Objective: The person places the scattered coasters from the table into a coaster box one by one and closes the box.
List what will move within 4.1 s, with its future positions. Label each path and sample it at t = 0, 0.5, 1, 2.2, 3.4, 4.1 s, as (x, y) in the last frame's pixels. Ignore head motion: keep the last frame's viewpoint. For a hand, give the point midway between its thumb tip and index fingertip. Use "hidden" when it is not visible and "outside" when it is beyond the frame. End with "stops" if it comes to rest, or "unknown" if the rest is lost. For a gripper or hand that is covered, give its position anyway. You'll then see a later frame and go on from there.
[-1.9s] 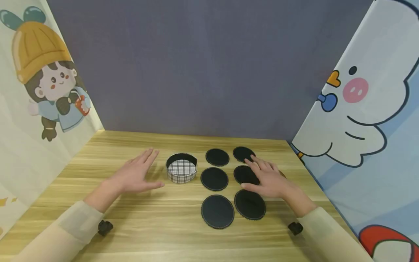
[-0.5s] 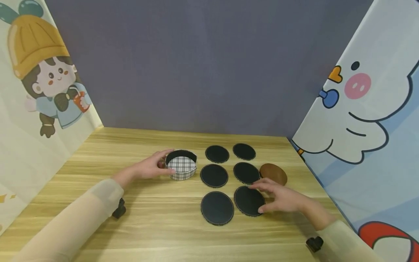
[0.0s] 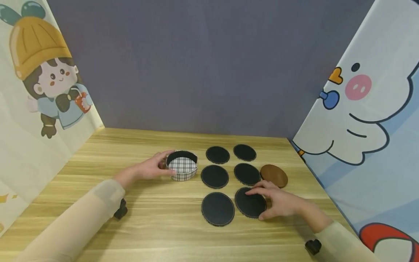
round black coaster: (251, 202) (252, 205) (252, 205) (244, 182) (216, 163) (206, 159)
right hand: (255, 208) (255, 210) (255, 210) (244, 186) (217, 165) (205, 160)

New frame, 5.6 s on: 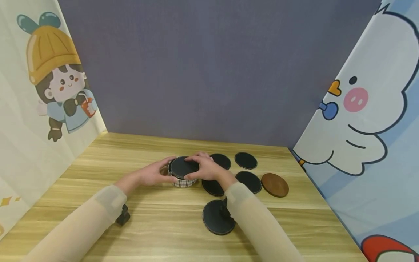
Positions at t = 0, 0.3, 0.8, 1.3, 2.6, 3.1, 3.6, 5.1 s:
round black coaster: (219, 217) (219, 217) (219, 217) (219, 217) (219, 217) (218, 217) (212, 218) (202, 221)
right hand: (185, 169) (185, 170) (186, 169) (199, 171) (230, 211) (230, 214) (225, 219) (202, 223)

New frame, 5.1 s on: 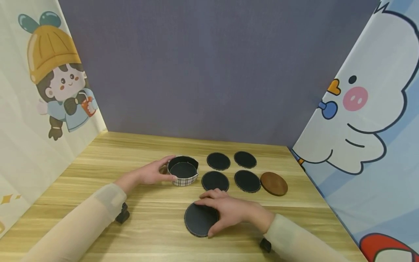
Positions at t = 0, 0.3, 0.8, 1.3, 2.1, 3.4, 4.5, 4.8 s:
round black coaster: (202, 219) (202, 219) (201, 219) (202, 219) (204, 204) (214, 179) (205, 167) (199, 166)
right hand: (201, 221) (201, 222) (201, 222) (202, 222) (205, 205) (214, 180) (205, 167) (200, 166)

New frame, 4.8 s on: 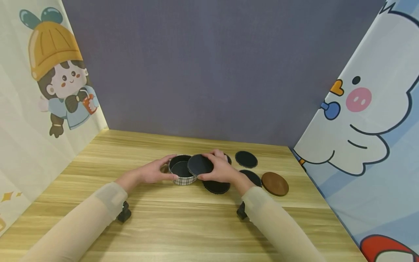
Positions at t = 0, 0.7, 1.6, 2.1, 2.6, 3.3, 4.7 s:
round black coaster: (200, 165) (191, 165) (184, 165) (184, 165) (183, 167) stops
right hand: (202, 166) (192, 165) (185, 165) (184, 165) (184, 165) (203, 167) (220, 185)

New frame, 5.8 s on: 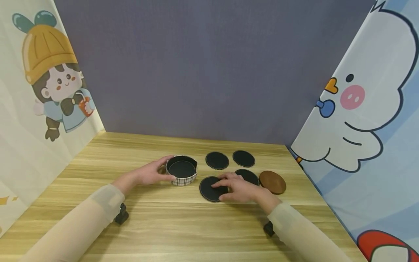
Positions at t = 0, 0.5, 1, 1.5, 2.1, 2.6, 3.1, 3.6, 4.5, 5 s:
round black coaster: (213, 188) (212, 194) (210, 193) (209, 193) (209, 193) (208, 193) (208, 193) (212, 189) (212, 178) (205, 172)
right hand: (217, 195) (216, 200) (215, 203) (214, 202) (207, 197) (207, 195) (207, 196) (211, 191) (211, 180) (205, 173)

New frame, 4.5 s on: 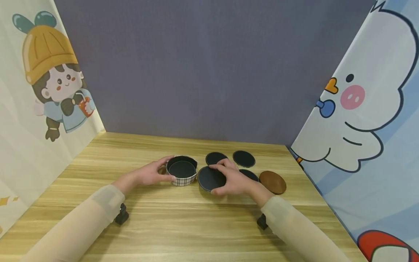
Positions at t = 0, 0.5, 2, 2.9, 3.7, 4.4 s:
round black coaster: (212, 178) (206, 172) (183, 166) stops
right hand: (211, 180) (205, 173) (182, 166) (182, 166) (190, 166) (229, 173)

